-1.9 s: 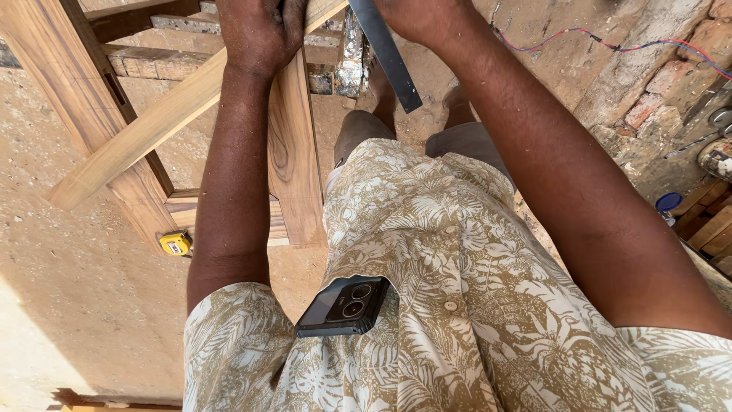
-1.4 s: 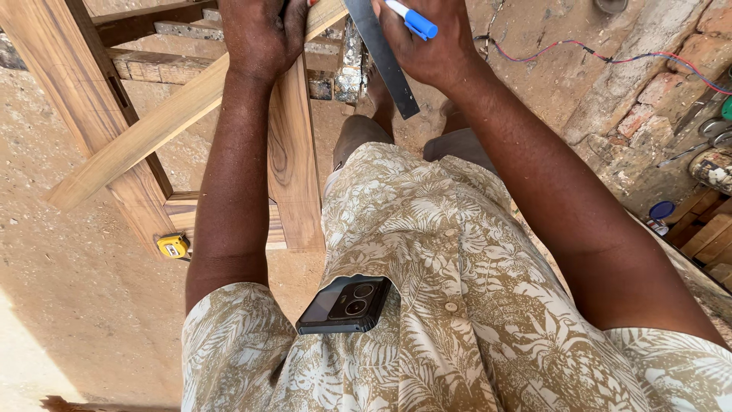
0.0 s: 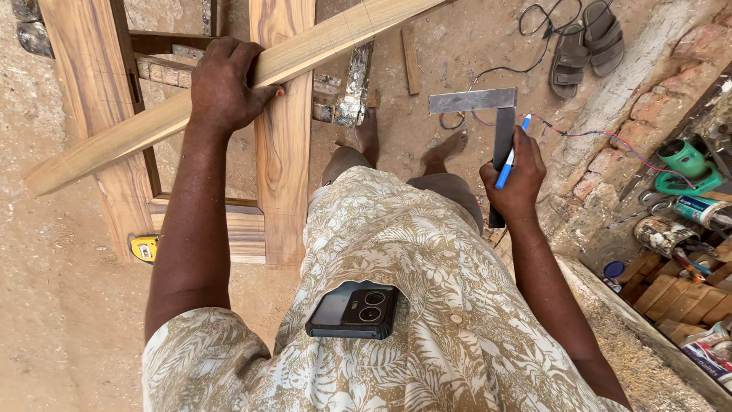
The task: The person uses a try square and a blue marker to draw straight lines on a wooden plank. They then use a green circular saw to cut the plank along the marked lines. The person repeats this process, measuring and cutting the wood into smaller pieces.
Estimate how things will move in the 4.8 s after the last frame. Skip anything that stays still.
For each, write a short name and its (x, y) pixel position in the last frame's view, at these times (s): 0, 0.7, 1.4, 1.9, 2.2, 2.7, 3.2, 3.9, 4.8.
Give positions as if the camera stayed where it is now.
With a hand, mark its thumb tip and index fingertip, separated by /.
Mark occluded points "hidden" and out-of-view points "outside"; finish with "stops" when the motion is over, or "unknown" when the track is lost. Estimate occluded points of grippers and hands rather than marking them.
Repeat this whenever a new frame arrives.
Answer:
long narrow wooden plank: (263, 69) (262, 67) (283, 87) (306, 85) (304, 81) (314, 78) (317, 72) (319, 69) (327, 69)
metal try square: (501, 117) (499, 117) (471, 98) (338, 75) (326, 68) (334, 66) (336, 60) (338, 57) (352, 54)
blue and white marker: (512, 152) (511, 154) (489, 134) (368, 97) (385, 92) (378, 35) (377, 54) (392, 85) (387, 42)
left hand: (281, 92)/(258, 52) (287, 82)/(260, 36) (280, 98)/(267, 72) (313, 99)/(298, 66) (299, 79)/(287, 48) (316, 82)/(305, 56) (319, 80)/(308, 48) (320, 79)/(309, 47) (319, 82)/(319, 40)
right hand: (496, 164)/(514, 125) (491, 164)/(504, 129) (468, 145)/(479, 105) (361, 121)/(356, 67) (363, 98)/(361, 65) (359, 30)/(363, 33) (361, 54)/(361, 44) (375, 81)/(372, 78) (367, 40)/(372, 37)

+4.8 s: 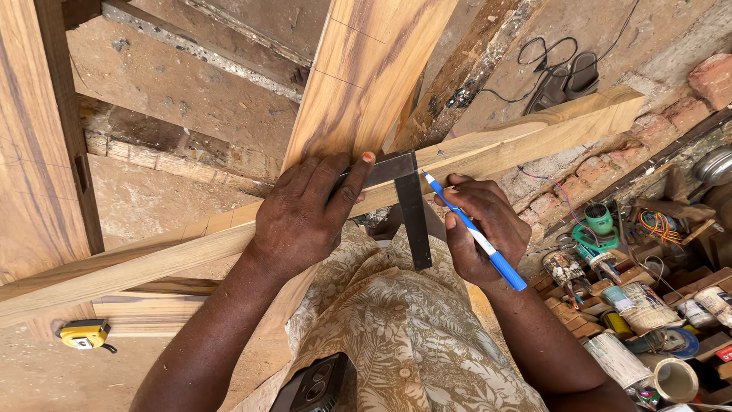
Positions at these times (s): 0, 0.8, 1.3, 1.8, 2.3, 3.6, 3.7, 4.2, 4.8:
long narrow wooden plank: (366, 192) (375, 190) (374, 193) (380, 190) (384, 192) (388, 193) (389, 194) (385, 195) (277, 248)
metal try square: (407, 189) (414, 187) (420, 187) (422, 185) (425, 184) (427, 186) (426, 187) (424, 184) (274, 126)
blue and white marker: (475, 231) (485, 261) (513, 238) (499, 229) (501, 227) (490, 239) (490, 252) (484, 242) (505, 310)
left hand: (345, 194)/(365, 152) (354, 192)/(372, 150) (367, 194)/(379, 152) (355, 195)/(378, 152) (356, 194)/(381, 152) (361, 195)/(385, 156) (359, 195)/(385, 155) (358, 195)/(380, 155) (209, 159)/(182, 123)
right hand: (446, 208)/(447, 192) (458, 236)/(455, 226) (481, 217)/(479, 201) (469, 209)/(468, 192) (472, 203)/(472, 186) (462, 216)/(464, 202) (464, 227)/(463, 214) (456, 223)/(459, 205) (478, 289)/(478, 275)

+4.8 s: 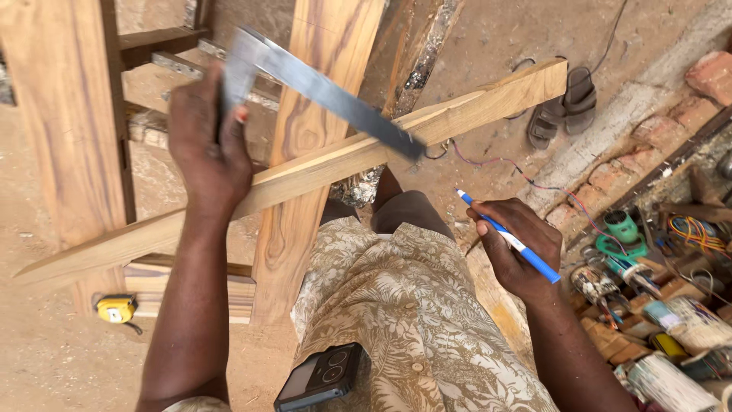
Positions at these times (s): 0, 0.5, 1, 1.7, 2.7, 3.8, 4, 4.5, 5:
long narrow wooden plank: (320, 166) (320, 166) (260, 137) (164, 135) (60, 97) (50, 91) (42, 88) (39, 86) (30, 85)
metal try square: (292, 72) (166, 15) (110, 113) (147, 168) (129, 156) (123, 150) (119, 148) (118, 148) (122, 140)
blue and white marker: (508, 236) (505, 237) (378, 72) (397, 6) (128, 153) (130, 156) (127, 158) (158, 180) (142, 151)
left hand: (239, 101)/(220, 64) (151, 97)/(114, 76) (93, 181)/(59, 155) (111, 185)/(90, 150) (123, 180)/(103, 145) (120, 176)/(96, 141) (116, 175)/(93, 138) (115, 177)/(89, 140) (119, 171)/(98, 134)
right hand: (480, 220)/(478, 205) (477, 219)/(480, 205) (389, 87)/(363, 58) (404, 27)/(373, 4) (109, 156)/(147, 136) (122, 149)/(140, 138) (121, 152)/(134, 138) (152, 174)/(161, 161) (138, 147)/(153, 132)

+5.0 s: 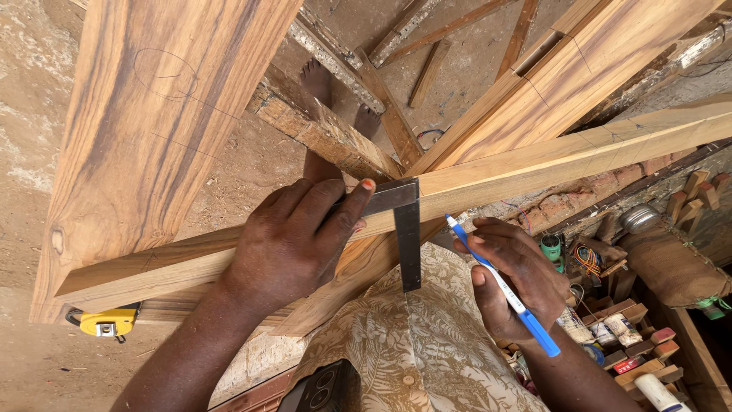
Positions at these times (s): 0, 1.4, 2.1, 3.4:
long narrow wooden plank: (457, 187) (463, 181) (448, 191) (441, 195)
metal try square: (406, 214) (406, 211) (378, 222) (369, 218)
blue and white marker: (502, 285) (464, 288) (487, 294) (430, 276)
left hand: (357, 230)/(364, 185) (355, 230)/(362, 182) (332, 235)/(335, 192) (323, 233)/(330, 184)
right hand: (475, 264)/(474, 241) (440, 265)/(440, 249) (456, 270)/(453, 248) (402, 260)/(407, 235)

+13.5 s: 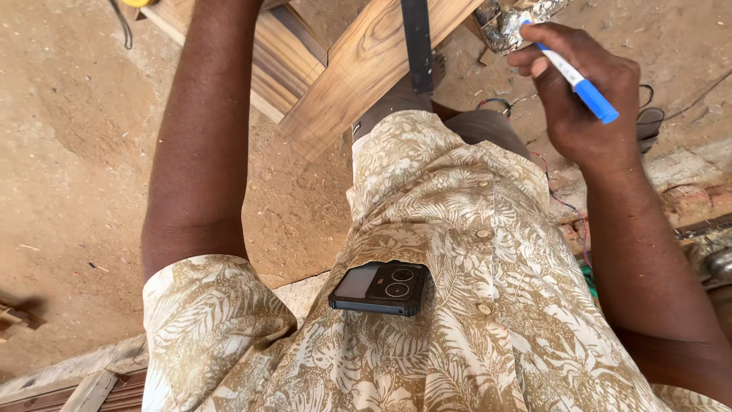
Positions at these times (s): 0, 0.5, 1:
metal try square: hidden (459, 19) (334, 45)
blue and white marker: (568, 71) (535, 79) (529, 139)
right hand: (534, 57)/(524, 39) (489, 97)/(524, 42) (496, 136)/(513, 101)

